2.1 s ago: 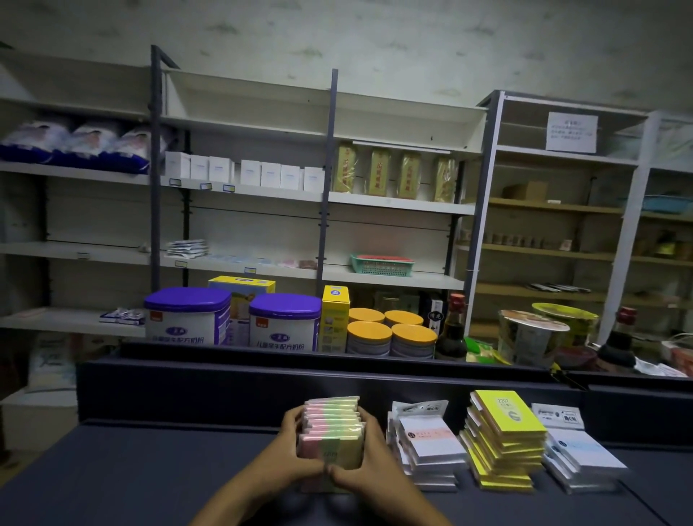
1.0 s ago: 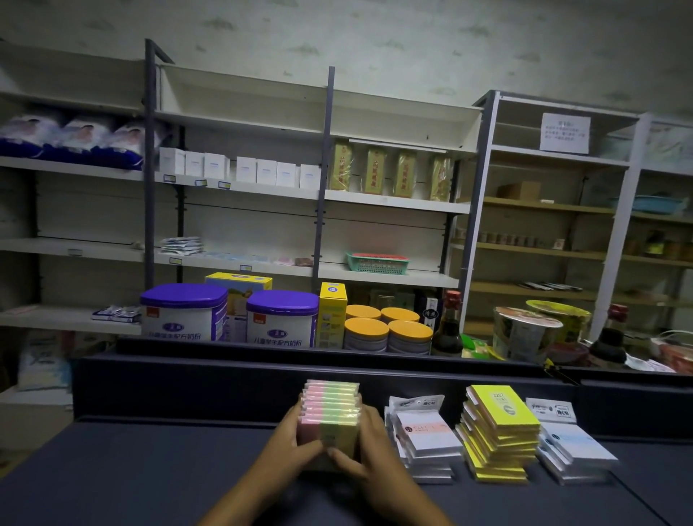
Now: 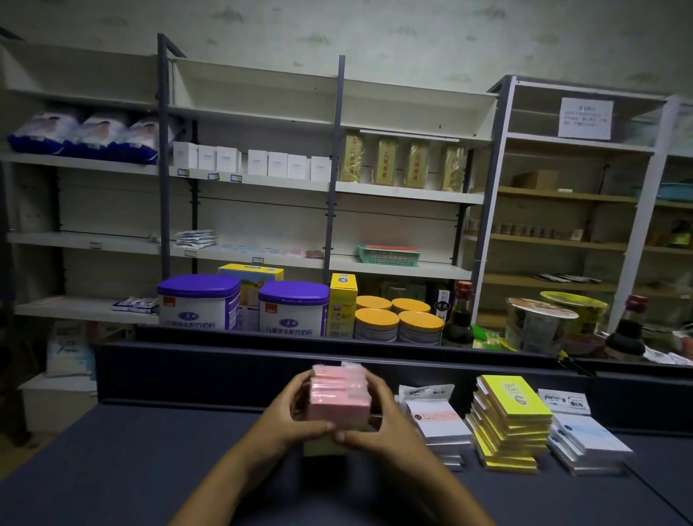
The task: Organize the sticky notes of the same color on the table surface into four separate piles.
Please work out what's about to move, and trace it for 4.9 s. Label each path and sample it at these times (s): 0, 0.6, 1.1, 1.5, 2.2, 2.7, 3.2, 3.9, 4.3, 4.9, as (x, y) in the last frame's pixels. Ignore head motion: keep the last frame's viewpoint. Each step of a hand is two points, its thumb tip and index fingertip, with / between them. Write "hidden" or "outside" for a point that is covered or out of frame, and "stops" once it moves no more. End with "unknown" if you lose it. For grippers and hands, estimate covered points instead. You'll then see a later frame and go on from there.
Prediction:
stack of pink-green-yellow sticky notes: (338, 405) (335, 420) (337, 415) (339, 413) (341, 412) (340, 428) (338, 417) (340, 421) (339, 420) (335, 410)
left hand: (339, 429)/(327, 373) (333, 453)/(338, 397) (333, 445)/(339, 388) (335, 439)/(339, 384) (333, 432)/(312, 368) (324, 459)/(330, 398) (332, 444)/(333, 398) (333, 429)/(337, 399) (332, 433)/(334, 402) (327, 396)/(318, 419)
right hand: (332, 441)/(356, 370) (330, 451)/(347, 382) (332, 444)/(352, 378) (333, 444)/(353, 377) (337, 437)/(352, 378) (343, 454)/(337, 378) (339, 452)/(353, 395) (341, 448)/(351, 404) (344, 447)/(352, 401) (341, 403)/(340, 403)

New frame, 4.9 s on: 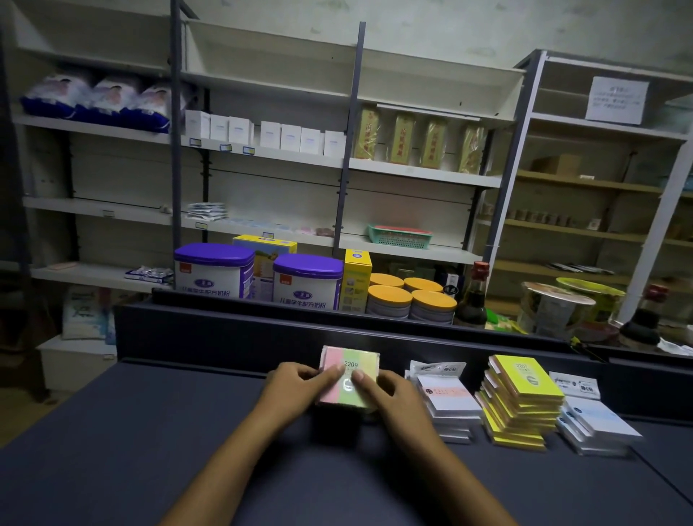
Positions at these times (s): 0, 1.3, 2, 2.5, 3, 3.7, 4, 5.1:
stack of white sticky notes with orange stripe: (445, 401) (445, 401) (445, 401) (445, 401) (452, 401) (463, 388) (457, 393) (450, 387)
left hand: (341, 365)/(331, 387) (337, 403)/(326, 370) (313, 421)/(314, 373) (345, 340)/(348, 329) (442, 389)/(413, 399) (432, 408)/(416, 363) (432, 406)/(424, 372) (416, 408)/(431, 371)
right hand: (355, 372)/(353, 373) (344, 412)/(359, 374) (354, 421)/(355, 377) (417, 371)/(426, 346) (441, 390)/(455, 391) (442, 409)/(434, 374) (442, 413)/(444, 378) (448, 410)/(442, 377)

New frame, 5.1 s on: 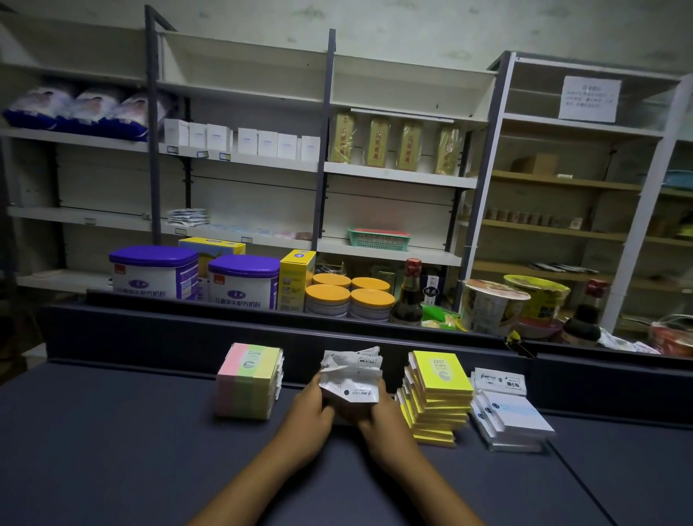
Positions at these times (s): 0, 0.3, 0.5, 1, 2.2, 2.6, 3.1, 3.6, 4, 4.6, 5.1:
stack of white sticky notes with orange stripe: (351, 382) (351, 376) (350, 385) (366, 354) (344, 392) (345, 388) (345, 390) (347, 363) (349, 356) (339, 393) (338, 396)
left hand: (326, 405)/(345, 367) (325, 398)/(345, 364) (325, 406)/(348, 372) (344, 377)/(340, 361) (329, 399)/(326, 362) (329, 398)/(320, 358) (333, 397)/(322, 361) (326, 372)/(334, 372) (328, 366)/(324, 360) (322, 380)/(307, 403) (331, 380)/(307, 400)
right hand: (358, 406)/(357, 374) (362, 405)/(362, 373) (358, 409)/(362, 385) (350, 378)/(354, 362) (352, 412)/(359, 373) (355, 404)/(360, 365) (354, 406)/(359, 375) (347, 380)/(366, 359) (353, 376)/(359, 365) (352, 383)/(357, 391) (355, 384)/(364, 388)

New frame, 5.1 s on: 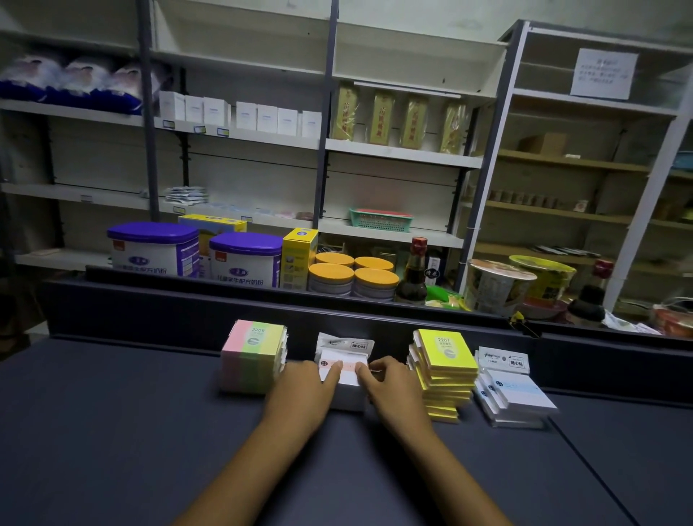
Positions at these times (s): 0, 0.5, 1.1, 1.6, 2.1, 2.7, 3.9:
stack of white sticky notes with orange stripe: (343, 372) (361, 374) stops
stack of yellow sticky notes: (444, 373) (444, 373) (462, 373) (470, 367) (463, 383) stops
left hand: (337, 356)/(312, 376) (367, 344)/(368, 337) (436, 353)/(400, 374) (459, 378)/(405, 337) (452, 409)/(411, 348) (446, 400)/(431, 357) (448, 399)/(402, 346)
right hand: (360, 361)/(369, 365) (436, 333)/(442, 319) (451, 344)/(450, 367) (444, 378)/(449, 343) (440, 412)/(443, 352) (437, 400)/(434, 352) (433, 403)/(439, 354)

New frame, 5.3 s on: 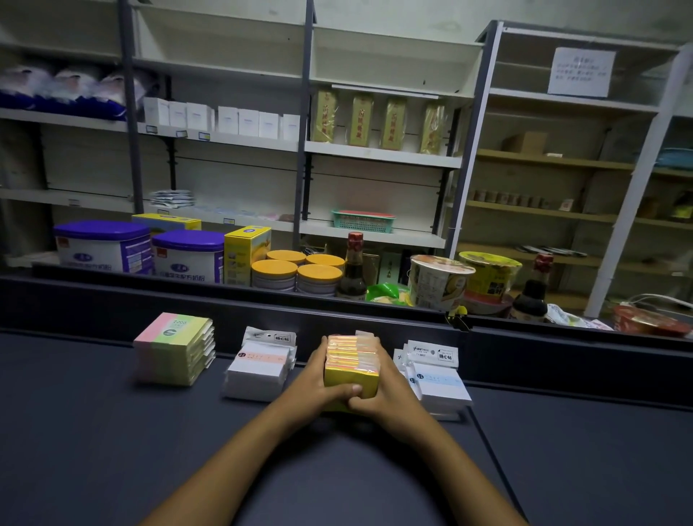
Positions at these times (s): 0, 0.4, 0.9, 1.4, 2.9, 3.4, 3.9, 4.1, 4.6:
left hand: (363, 390)/(340, 338) (361, 389)/(348, 342) (361, 382)/(348, 332) (363, 388)/(350, 342) (343, 408)/(338, 358) (351, 382)/(345, 358) (349, 343)/(325, 378) (348, 342)/(323, 378) (347, 346)/(314, 376)
right hand: (347, 399)/(352, 338) (347, 399)/(355, 335) (346, 395)/(364, 329) (344, 401)/(357, 339) (367, 405)/(366, 349) (362, 382)/(358, 353) (362, 352)/(353, 377) (362, 349)/(356, 382) (357, 351)/(367, 380)

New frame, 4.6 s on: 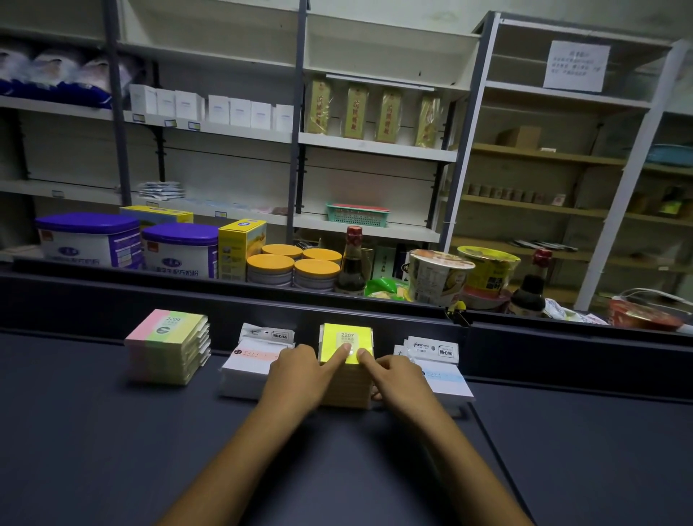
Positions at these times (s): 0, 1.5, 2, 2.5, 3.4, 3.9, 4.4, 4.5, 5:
stack of white sticky notes with blue stripe: (437, 373) (433, 375) (440, 361) (437, 371) (435, 363) (463, 339) (469, 369) (467, 370) (451, 382)
left hand: (348, 343)/(313, 374) (429, 371)/(400, 361) (425, 374)/(405, 329) (418, 391)/(419, 353) (416, 387)/(420, 350) (449, 369)/(425, 338) (442, 369)/(431, 340) (441, 371)/(431, 343) (434, 393)/(424, 365)
right hand: (358, 348)/(367, 378) (438, 372)/(463, 394) (441, 377)/(447, 354) (441, 381)/(445, 359) (440, 375)/(441, 354) (463, 359)/(457, 343) (479, 373)/(474, 337) (470, 384)/(464, 344) (450, 395)/(450, 363)

